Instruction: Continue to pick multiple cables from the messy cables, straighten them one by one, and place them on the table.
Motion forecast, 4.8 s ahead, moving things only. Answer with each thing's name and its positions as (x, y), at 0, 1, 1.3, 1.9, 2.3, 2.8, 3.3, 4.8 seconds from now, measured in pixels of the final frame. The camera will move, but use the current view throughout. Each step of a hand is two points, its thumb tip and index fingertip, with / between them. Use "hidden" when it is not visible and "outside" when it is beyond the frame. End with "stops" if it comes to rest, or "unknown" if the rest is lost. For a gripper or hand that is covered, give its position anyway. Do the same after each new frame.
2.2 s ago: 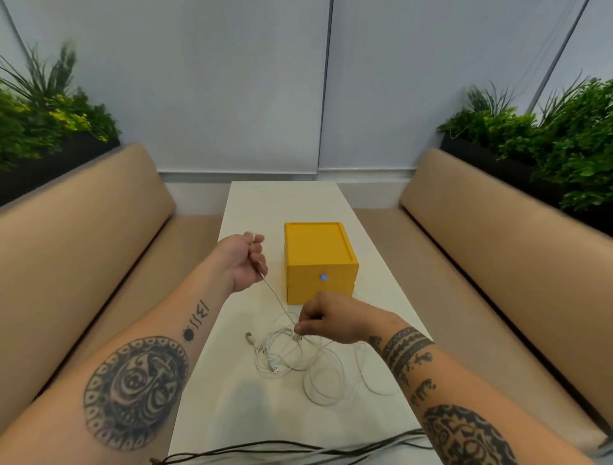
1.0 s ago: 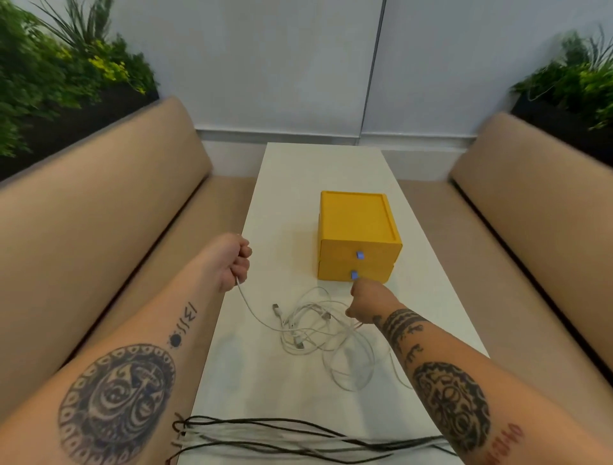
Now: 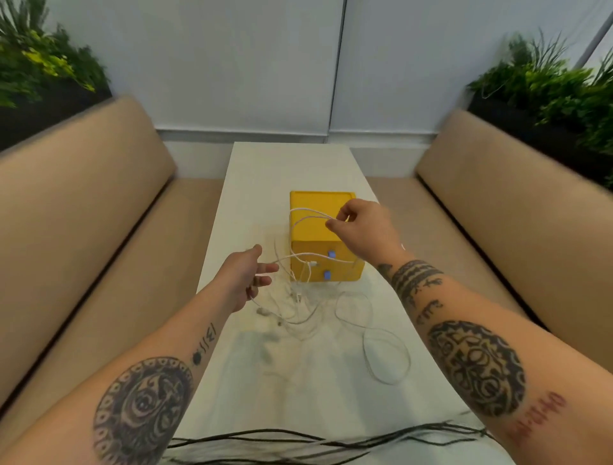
white charging cable: hidden hidden hidden hidden (365, 346) (338, 305) (380, 246) (335, 332)
white charging cable: (292, 297) (291, 301) (284, 311) (265, 339) (251, 364) (260, 372) (271, 344) (265, 348)
tangle of white cables: (321, 307) (317, 323) (322, 324) (323, 340) (296, 326) (308, 332) (327, 337) (320, 323)
left hand: (256, 248)/(259, 257) (272, 202)/(248, 207) (275, 206)/(267, 215) (244, 220)/(242, 224) (224, 253)/(221, 257) (221, 265)/(228, 283) (228, 242)/(237, 260) (245, 249)/(256, 266)
right hand: (329, 220)/(339, 224) (353, 296)/(365, 294) (383, 309)/(399, 318) (363, 271)/(359, 272) (280, 338)/(288, 327) (307, 246)/(302, 253) (426, 142)/(412, 139) (315, 292)/(316, 298)

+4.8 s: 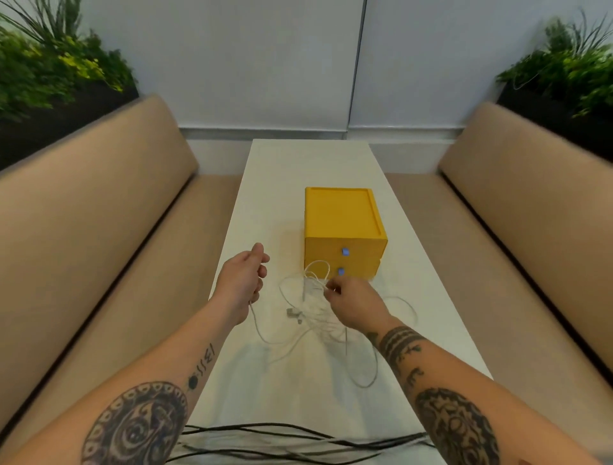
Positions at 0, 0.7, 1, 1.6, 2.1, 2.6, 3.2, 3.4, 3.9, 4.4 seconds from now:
white charging cable: (347, 331) (372, 155) (367, 233) (405, 257) (427, 166) (417, 115) (377, 169) (347, 244) (325, 199) (271, 289)
white charging cable: (275, 343) (290, 296) (290, 296) (292, 305) (302, 308) (292, 326) (302, 334) (306, 323) (280, 266) (240, 318)
tangle of white cables: (330, 321) (329, 357) (339, 331) (351, 363) (351, 363) (351, 363) (351, 363) (351, 363) (351, 363) (331, 316)
left hand: (258, 245)/(268, 261) (266, 174)/(272, 188) (251, 158)/(259, 175) (269, 174)/(273, 178) (292, 177)/(294, 184) (326, 200)/(296, 208) (381, 258)/(350, 228) (339, 215)/(316, 200) (273, 144)/(248, 148) (258, 230)/(256, 227)
right hand: (327, 289)/(328, 296) (417, 81)/(405, 79) (408, 167)/(402, 169) (403, 217)/(400, 215) (410, 115)/(405, 107) (413, 104)/(416, 89) (391, 100)/(407, 92) (428, 102)/(421, 101) (310, 329)/(305, 313) (346, 316)/(357, 284)

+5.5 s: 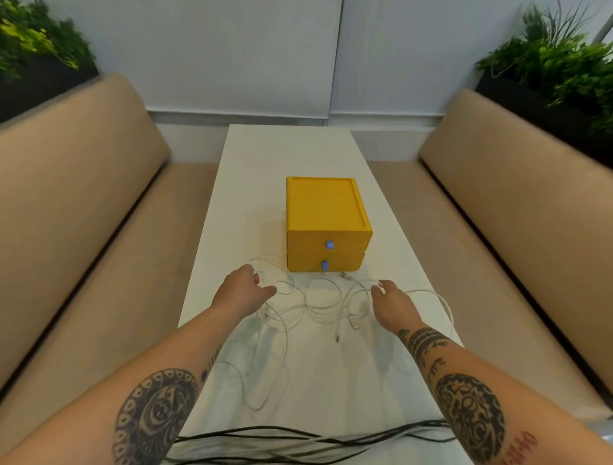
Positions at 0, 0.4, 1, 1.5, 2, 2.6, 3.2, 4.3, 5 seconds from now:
white charging cable: (273, 316) (273, 327) (268, 341) (275, 245) (294, 239) (270, 242) (275, 238) (283, 240) (280, 260)
white charging cable: (244, 383) (236, 374) (250, 383) (258, 295) (264, 327) (242, 340) stops
tangle of white cables: (350, 302) (353, 304) (357, 292) (359, 336) outside stops
left hand: (274, 288)/(257, 284) (276, 307)/(270, 297) (275, 299)/(272, 305) (267, 201)/(243, 201) (290, 198)/(264, 197) (263, 209)/(230, 207) (268, 204)/(233, 201) (275, 205)/(245, 202) (271, 214)/(252, 220)
right hand: (377, 289)/(381, 285) (323, 307)/(323, 297) (360, 238)/(353, 239) (371, 260)/(367, 263) (327, 233)/(330, 220) (328, 254)/(338, 243) (325, 245)/(342, 236) (337, 233)/(366, 226) (361, 234)/(352, 222)

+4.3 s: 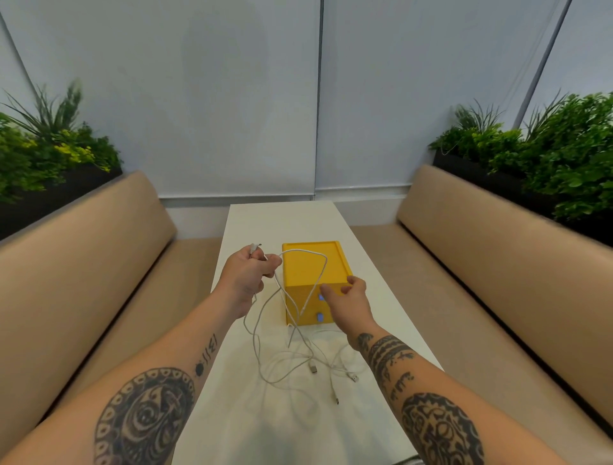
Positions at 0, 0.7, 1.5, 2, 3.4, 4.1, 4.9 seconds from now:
white charging cable: (284, 288) (282, 304) (269, 312) (270, 311) (303, 237) (331, 236) (302, 189)
white charging cable: (261, 369) (256, 372) (268, 376) (266, 382) (336, 306) (379, 285) (338, 249)
left hand: (276, 263)/(255, 261) (274, 270)/(259, 275) (283, 219)/(295, 230) (292, 208)/(302, 221) (255, 235)/(252, 246) (211, 229)/(221, 231) (282, 182)/(289, 196)
right hand: (324, 281)/(347, 275) (341, 279)/(333, 270) (316, 243)/(314, 259) (293, 240)/(288, 248) (307, 230)/(309, 247) (343, 229)/(342, 250) (312, 190)/(311, 208)

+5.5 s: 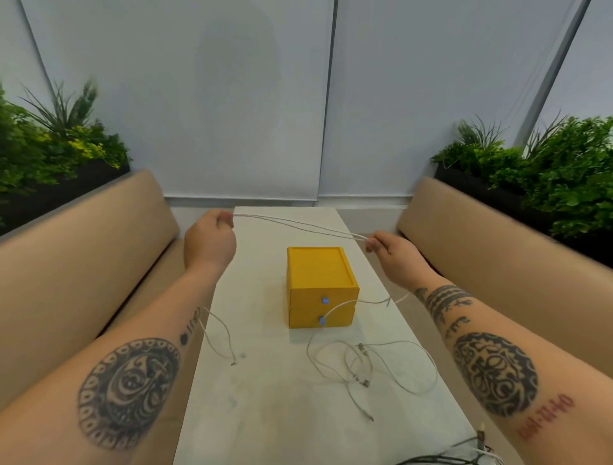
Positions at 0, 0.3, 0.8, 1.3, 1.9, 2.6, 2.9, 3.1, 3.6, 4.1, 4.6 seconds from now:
white charging cable: (302, 225) (310, 220) (331, 215) (332, 207) (333, 222) (358, 272) (329, 255) (300, 258) (344, 264) (337, 271) (346, 291)
white charging cable: (388, 299) (372, 292) (378, 291) (380, 267) (360, 283) (324, 281) stops
left hand: (219, 222)/(232, 224) (241, 242)/(253, 253) (330, 217)/(329, 216) (283, 195)/(290, 205) (293, 228)/(294, 242) (291, 247)/(287, 245) (327, 230)/(342, 244) (313, 230)/(320, 249) (254, 263)/(260, 278) (331, 261)/(334, 278) (280, 278)/(284, 295)
right hand: (371, 240)/(369, 254) (367, 218)/(362, 232) (339, 210)/(338, 225) (370, 216)/(368, 231) (390, 211)/(380, 216) (405, 179)/(388, 186) (379, 181)/(365, 188) (396, 180)/(385, 188) (453, 249)/(440, 257) (339, 270)/(327, 283) (408, 296)/(416, 316)

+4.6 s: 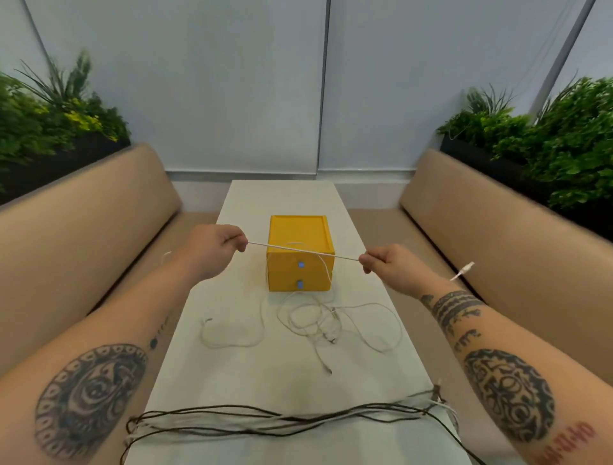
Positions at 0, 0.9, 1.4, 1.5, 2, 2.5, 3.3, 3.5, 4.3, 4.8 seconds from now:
white charging cable: (303, 251) (305, 400) (297, 403) stops
white charging cable: (299, 244) (299, 244) (299, 244) (299, 244) (299, 244) (299, 244) (291, 247) (290, 246) (323, 244) (349, 236)
left hand: (237, 237)/(241, 253) (197, 405)/(207, 405) (217, 420)/(218, 400) (235, 427)/(229, 395) (245, 436)/(234, 423) (250, 375)/(240, 394) (238, 324)/(251, 324) (259, 267)/(263, 274) (236, 215)/(241, 228) (214, 194)/(221, 205)
right hand: (362, 256)/(369, 275) (402, 398)/(396, 403) (387, 411)/(378, 394) (366, 420)/(359, 394) (363, 422)/(354, 409) (361, 413)/(356, 404) (316, 338)/(310, 337) (289, 291)/(288, 278) (295, 196)/(294, 205) (328, 184)/(326, 196)

